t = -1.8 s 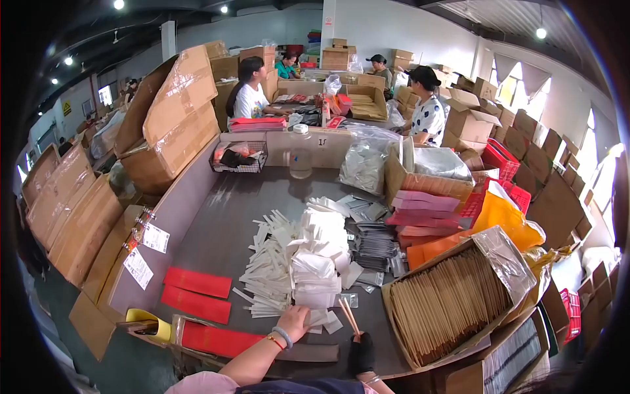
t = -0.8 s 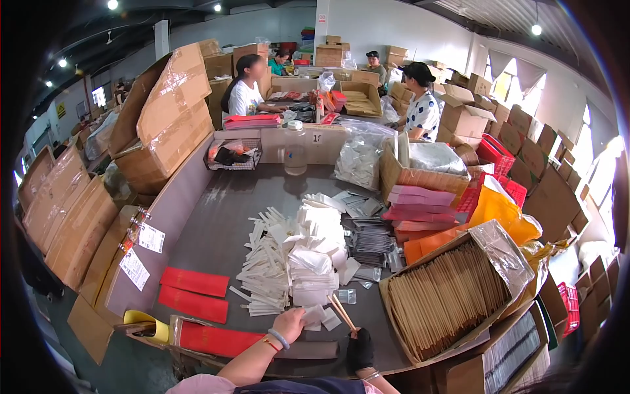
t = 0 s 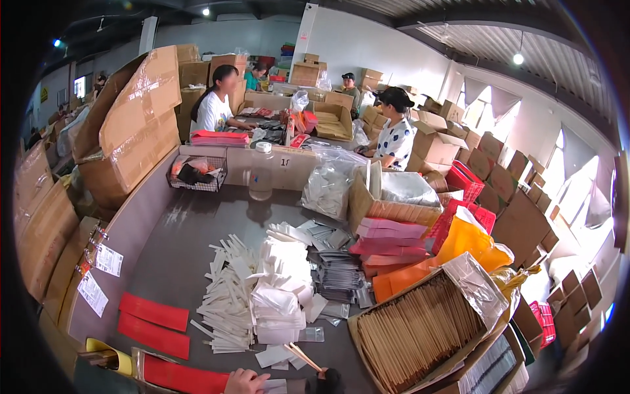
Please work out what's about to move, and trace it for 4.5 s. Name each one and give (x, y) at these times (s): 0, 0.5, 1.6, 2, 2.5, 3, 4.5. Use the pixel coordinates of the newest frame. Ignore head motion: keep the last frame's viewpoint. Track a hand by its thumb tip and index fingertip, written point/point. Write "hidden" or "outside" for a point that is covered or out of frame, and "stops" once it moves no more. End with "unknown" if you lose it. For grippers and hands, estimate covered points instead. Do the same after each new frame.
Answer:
left hand: (264, 391)/(267, 378) (263, 390)/(259, 387) (261, 391)/(258, 390) (260, 391)/(258, 390) (260, 390)/(258, 390) (256, 390)/(255, 389) (256, 385)/(255, 385)

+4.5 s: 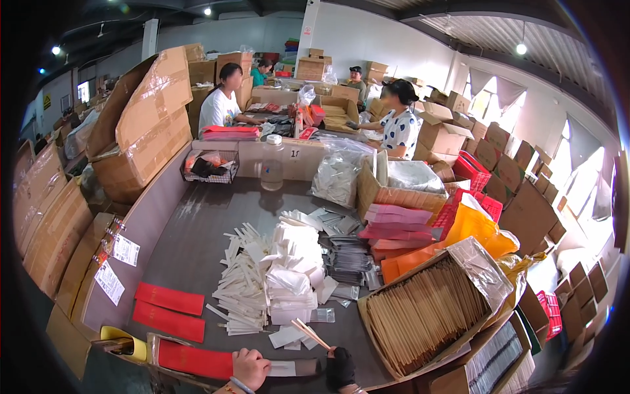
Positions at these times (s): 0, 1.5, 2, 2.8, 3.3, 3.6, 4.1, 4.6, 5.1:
flat metal guide blade: (298, 367) (298, 367) (298, 367) (298, 367) (298, 367) (298, 367) (291, 365) (324, 360) (319, 361)
pair of wooden chopsticks: (314, 336) (313, 336) (311, 338) (309, 347) (284, 369) (288, 364) hidden hidden hidden
red paper sleeve: (205, 361) (205, 361) (205, 361) (201, 359) (204, 365) (208, 364) (208, 364) (171, 307) (168, 307)
right hand: (329, 352)/(331, 352) (329, 352)/(330, 352) (328, 352)/(330, 352) (335, 360)/(330, 354) (310, 372)/(307, 367) (304, 366)/(308, 360) (292, 377)/(290, 357) (323, 371)/(331, 354) (318, 373)/(328, 353)

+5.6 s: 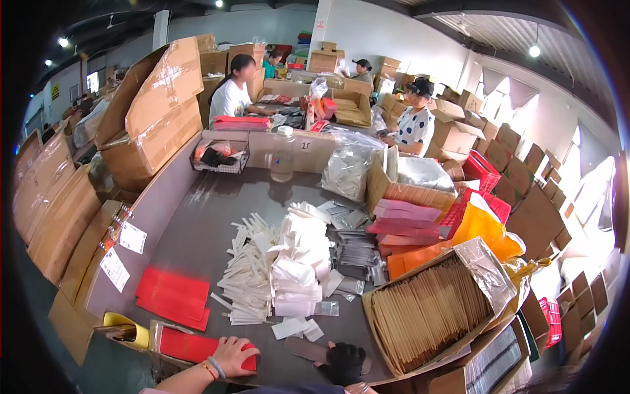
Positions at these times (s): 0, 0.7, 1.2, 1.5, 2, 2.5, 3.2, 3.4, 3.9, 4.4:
flat metal guide blade: (320, 355) (319, 352) (318, 352) (318, 351) (313, 347) (334, 353) stops
right hand: (317, 364)/(330, 347) (315, 361)/(330, 346) (315, 361)/(330, 346) (315, 361)/(330, 346) (308, 354)/(322, 336) (289, 350)/(281, 331) (280, 351)/(270, 344) (274, 350)/(270, 341) (280, 355)/(274, 347) (270, 366)/(263, 359)

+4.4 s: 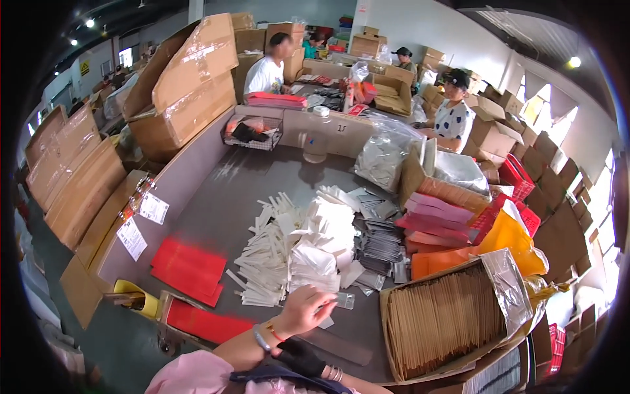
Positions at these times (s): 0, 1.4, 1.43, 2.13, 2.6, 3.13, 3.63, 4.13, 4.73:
flat metal guide blade: (335, 346) (324, 350) (325, 348) (327, 341) (321, 339) stops
left hand: (331, 303)/(334, 298) (250, 362)/(257, 341) (249, 361)/(255, 343) (258, 359)/(262, 338) (263, 357)/(265, 336) (263, 357)/(264, 335) (254, 355)/(266, 334) (249, 352)/(265, 334) (266, 342)/(252, 320)
right hand: (271, 353)/(266, 345) (320, 356)/(331, 340) (319, 356)/(331, 340) (320, 351)/(332, 336) (321, 349)/(334, 333) (321, 349)/(333, 333) (320, 349)/(333, 332) (321, 348)/(335, 330) (330, 359)/(343, 337)

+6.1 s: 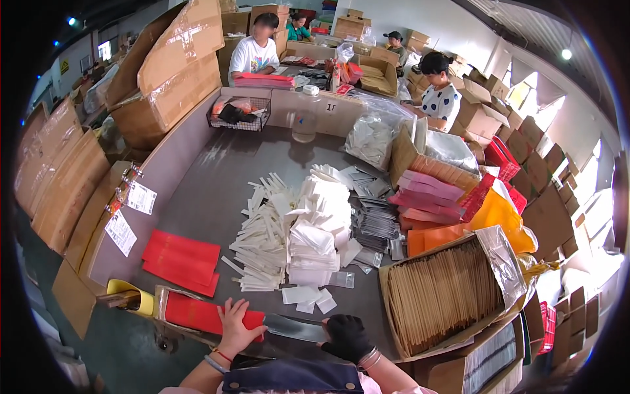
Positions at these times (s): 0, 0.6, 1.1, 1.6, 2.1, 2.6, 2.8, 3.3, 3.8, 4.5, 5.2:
flat metal guide blade: (298, 329) (290, 331) (286, 334) (292, 333) (292, 333) (292, 333) (292, 333) (292, 333) (292, 333) (292, 333) (298, 327)
paper-wrapped toothpick: hidden hidden hidden hidden hidden (266, 270) (265, 271) (293, 298) (297, 298) hidden hidden
small white packet: hidden hidden hidden (300, 294) (300, 294) (300, 294) (300, 294) (300, 294) (304, 299) (287, 334) hidden
pair of wooden chopsticks: hidden hidden hidden hidden hidden hidden hidden hidden (377, 296) (294, 332) hidden
left hand: (265, 330)/(246, 306) (267, 329)/(247, 304) (261, 325)/(248, 299) (247, 280)/(249, 265) (266, 271)/(267, 270) (258, 272)/(260, 268) (258, 273)/(260, 267) (291, 299)/(287, 295) (294, 311)/(291, 301) (270, 347)/(271, 319) (277, 331)/(282, 326)
right hand: (319, 345)/(324, 323) (309, 345)/(312, 322) (305, 335)/(313, 315) (349, 327)/(356, 314) (357, 323)/(364, 310) (429, 310)/(439, 302) (437, 309)/(446, 302) (441, 306)/(450, 301) (396, 313)/(395, 306) (319, 340)/(316, 330) (309, 343)/(312, 318)

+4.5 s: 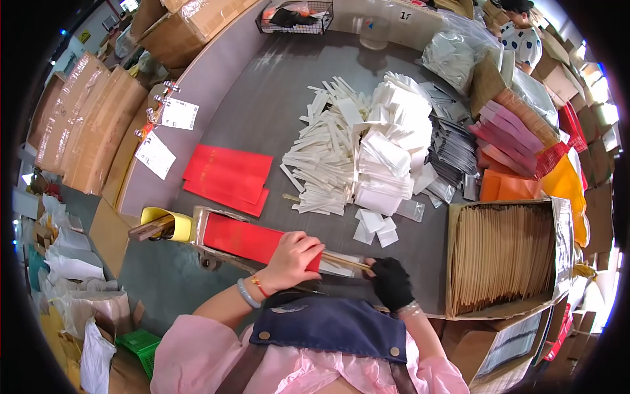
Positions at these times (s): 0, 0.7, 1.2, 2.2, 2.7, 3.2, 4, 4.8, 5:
flat metal guide blade: (344, 266) (352, 260) (364, 260) (357, 268) stops
paper-wrapped toothpick: hidden hidden hidden (329, 214) (372, 223) (352, 221) hidden hidden hidden
small white packet: hidden hidden (371, 221) (371, 221) (377, 226) (357, 232) (345, 266) hidden hidden
pair of wooden chopsticks: hidden hidden hidden hidden hidden hidden hidden (343, 264) (358, 262)
left hand: (316, 278)/(323, 245) (327, 260)/(334, 256) (315, 256)/(299, 224) (325, 221)/(321, 219) (363, 233)/(364, 229) (347, 242)/(341, 238) (329, 262)/(330, 261) (323, 280)/(328, 251) (326, 276)/(334, 247)
right hand: (370, 275)/(369, 263) (359, 277)/(369, 250) (370, 279)/(385, 255) (412, 249)/(422, 237) (440, 258)/(450, 251) (484, 276)/(495, 273) (479, 273)/(484, 265) (364, 274)/(363, 266) (374, 267)/(378, 263)

